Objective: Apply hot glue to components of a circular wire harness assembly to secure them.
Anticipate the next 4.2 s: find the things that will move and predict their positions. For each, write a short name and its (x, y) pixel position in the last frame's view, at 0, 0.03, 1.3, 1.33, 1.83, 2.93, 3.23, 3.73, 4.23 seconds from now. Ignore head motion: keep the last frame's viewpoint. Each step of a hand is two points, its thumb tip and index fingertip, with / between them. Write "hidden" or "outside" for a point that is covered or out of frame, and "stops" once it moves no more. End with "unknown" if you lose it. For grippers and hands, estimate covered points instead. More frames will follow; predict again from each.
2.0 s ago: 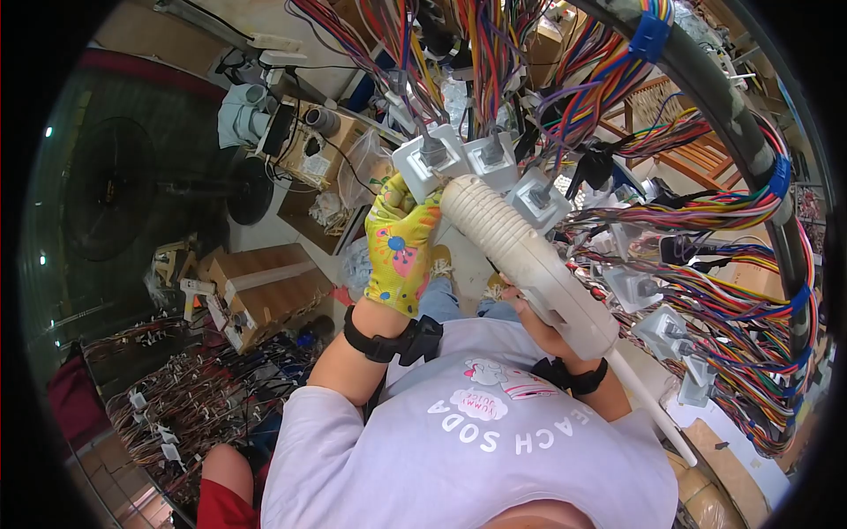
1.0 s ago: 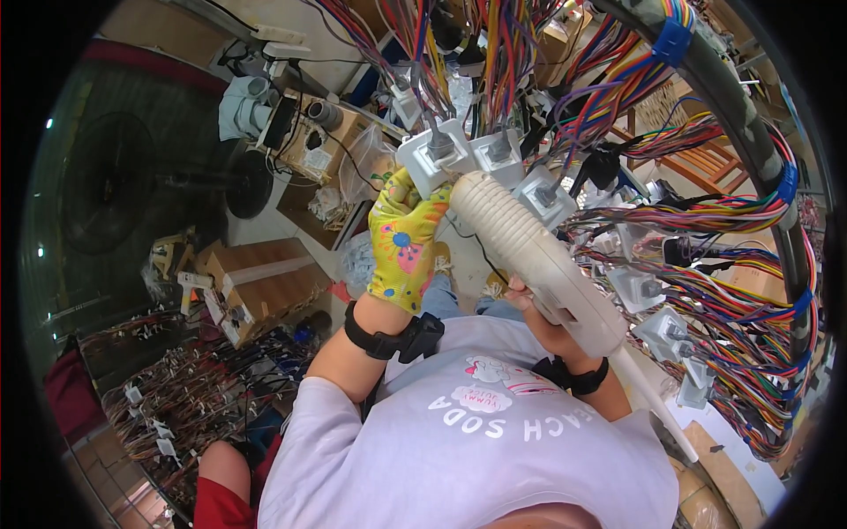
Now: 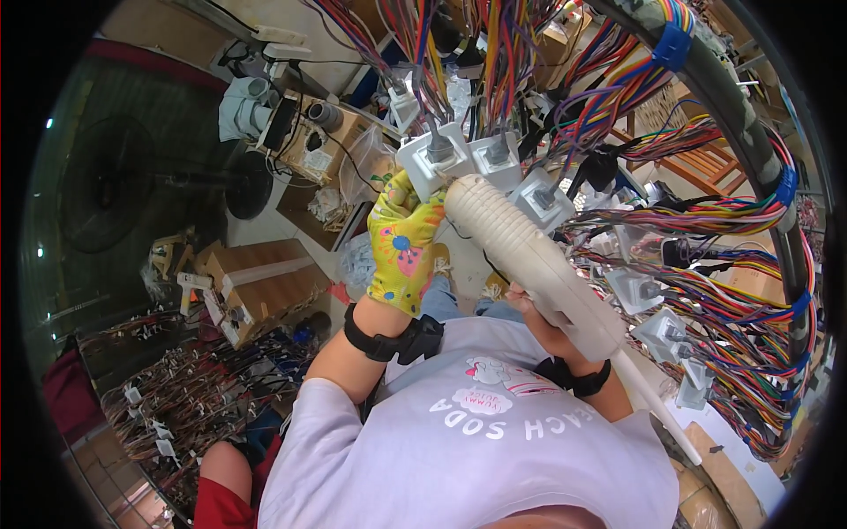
left hand: (440, 198)/(427, 163) (441, 198)/(427, 164) (444, 194)/(426, 163) (444, 193)/(426, 163) (416, 181)/(430, 169) (413, 178)/(423, 171) stops
right hand: (521, 304)/(527, 267) (520, 306)/(527, 267) (532, 295)/(532, 278) (532, 295)/(532, 278) (525, 301)/(535, 253) (535, 289)/(522, 258) (520, 293)/(522, 259) (517, 299)/(520, 270) (512, 302)/(521, 268)

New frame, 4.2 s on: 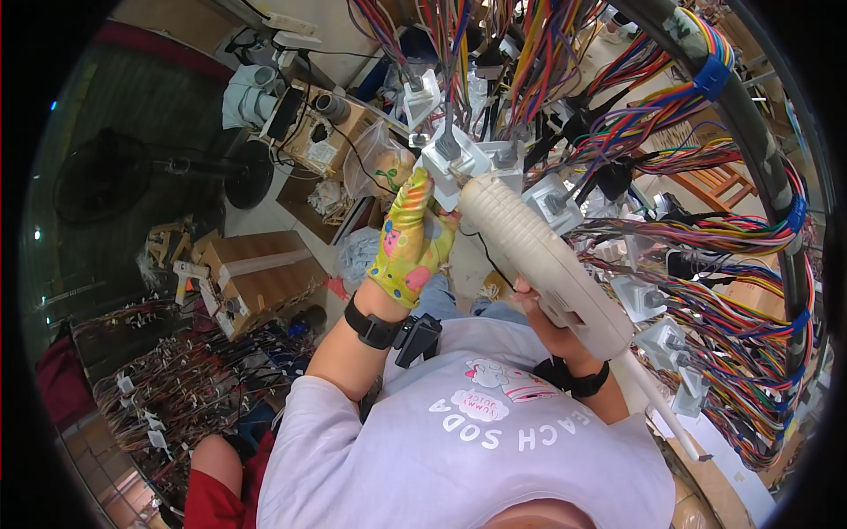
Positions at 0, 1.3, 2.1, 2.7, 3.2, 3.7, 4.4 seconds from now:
white square connector on wire harness: (451, 161) (451, 163) (446, 152) (424, 157) (428, 135) (433, 132) (436, 128)
left hand: (420, 177)/(434, 163) (420, 177)/(433, 163) (450, 225)/(427, 168) (393, 182)/(421, 166) (411, 166)/(430, 146) (428, 170)/(443, 147) (434, 169)/(444, 151)
right hand: (519, 306)/(530, 272) (532, 299)/(533, 277) (535, 301)/(536, 274) (529, 310)/(529, 266) (538, 309)/(543, 258) (532, 304)/(538, 258) (529, 309)/(539, 261)

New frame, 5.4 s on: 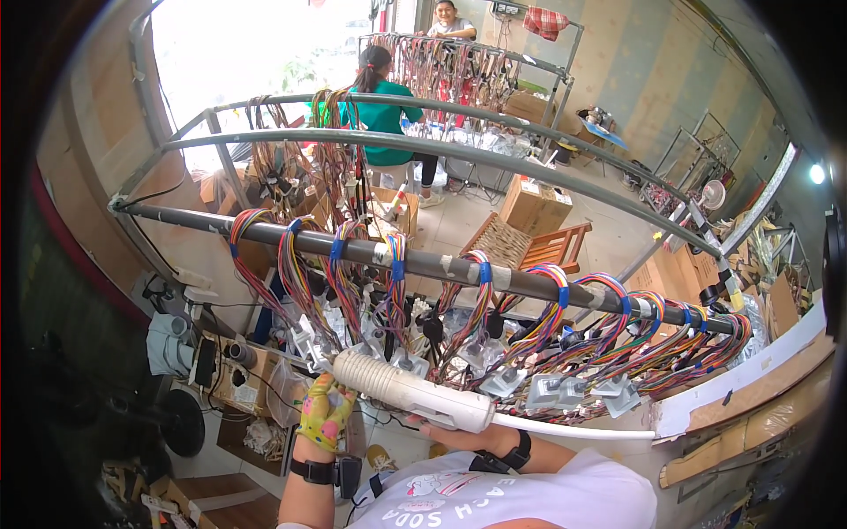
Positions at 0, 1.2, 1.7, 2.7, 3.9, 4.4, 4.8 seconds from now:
white hot glue gun: (413, 394) (410, 390) (412, 392) (411, 392) (409, 389) (416, 400) (446, 388)
white square connector on wire harness: (316, 349) (317, 346) (317, 347) (316, 347) (316, 345) (318, 354) (338, 357)
left hand: (329, 373)/(334, 366) (331, 374)/(338, 362) (335, 378)/(337, 365) (344, 386)/(341, 371) (345, 385)/(339, 367) (356, 402)/(345, 378) (366, 387)/(362, 369)
right hand: (424, 431)/(409, 401) (422, 429)/(408, 399) (424, 430)/(404, 412) (422, 429)/(407, 401) (421, 428)/(405, 397) (431, 439)/(416, 409) (448, 435)/(434, 404)

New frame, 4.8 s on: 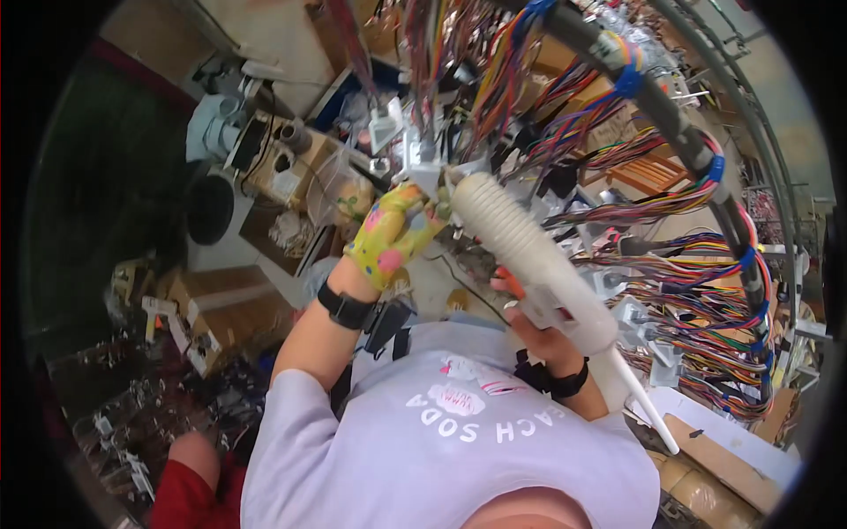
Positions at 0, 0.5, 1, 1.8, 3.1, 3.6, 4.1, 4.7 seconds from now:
white hot glue gun: (535, 262) (503, 249) (494, 243) (491, 246) (485, 248) (492, 251) (490, 248) (483, 248)
white square connector on wire harness: (423, 169) (407, 159) stops
left hand: (444, 220)/(448, 195) (419, 195)/(427, 185) (410, 185)/(422, 175) (416, 197)/(420, 186) (421, 220)/(427, 192) (426, 224)/(433, 202) (424, 202)/(430, 191) (422, 206)/(427, 191)
right hand: (509, 317)/(514, 274) (497, 301)/(486, 285) (491, 298)/(488, 261) (486, 303)/(479, 269) (469, 302)/(468, 270) (482, 303)/(485, 261) (484, 304)/(473, 268) (478, 300)/(478, 262)

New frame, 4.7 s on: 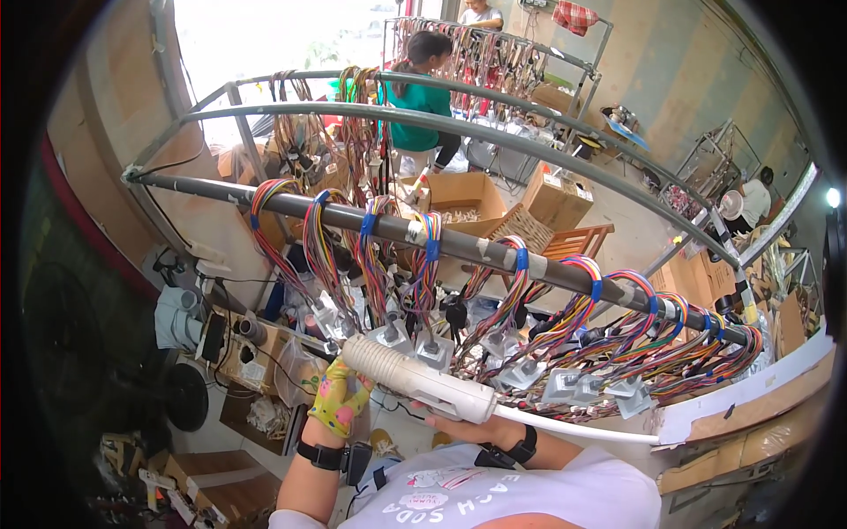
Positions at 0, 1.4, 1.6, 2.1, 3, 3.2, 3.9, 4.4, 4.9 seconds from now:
white hot glue gun: (418, 381) (428, 374) (428, 379) (449, 384) (443, 395) (442, 394) stops
white square connector on wire harness: (339, 329) (345, 328) (345, 332) (359, 335) (354, 342) stops
left hand: (365, 365)/(365, 352) (378, 379)/(376, 349) (367, 368)/(365, 346) (385, 376)/(385, 350) (374, 361)/(378, 345) (375, 362)/(380, 347) (363, 354)/(373, 342) stops
right hand: (430, 420)/(419, 392) (436, 416)/(424, 383) (436, 421)/(424, 388) (451, 423)/(440, 392) (437, 433)/(431, 408) (439, 426)/(430, 398) (436, 424)/(430, 402) stops

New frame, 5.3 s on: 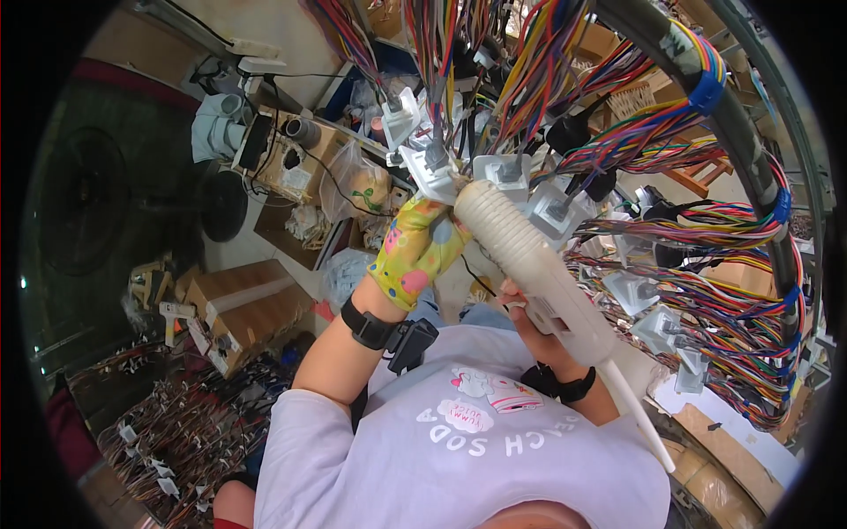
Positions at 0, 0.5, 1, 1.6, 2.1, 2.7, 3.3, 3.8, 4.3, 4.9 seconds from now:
white hot glue gun: (535, 270) (536, 264) (521, 263) (523, 259) (516, 255) (524, 260) (556, 269) (554, 262) (556, 263) (524, 261)
left hand: (475, 219)/(482, 193) (442, 196)/(456, 172) (455, 214)/(459, 180) (436, 196)/(452, 174) (428, 192)/(441, 177) (430, 190)/(449, 176) (425, 187)/(453, 179) (437, 194)/(456, 181) (435, 205)/(457, 184) (419, 198)/(439, 193)
right hand: (512, 316)/(514, 283) (518, 308)/(519, 276) (507, 309)/(506, 273) (512, 311)/(518, 269) (509, 304)/(508, 265) (514, 310)/(519, 265) (538, 315)/(542, 275) (532, 310)/(539, 266) (533, 312)/(541, 268) (515, 315)/(513, 279)

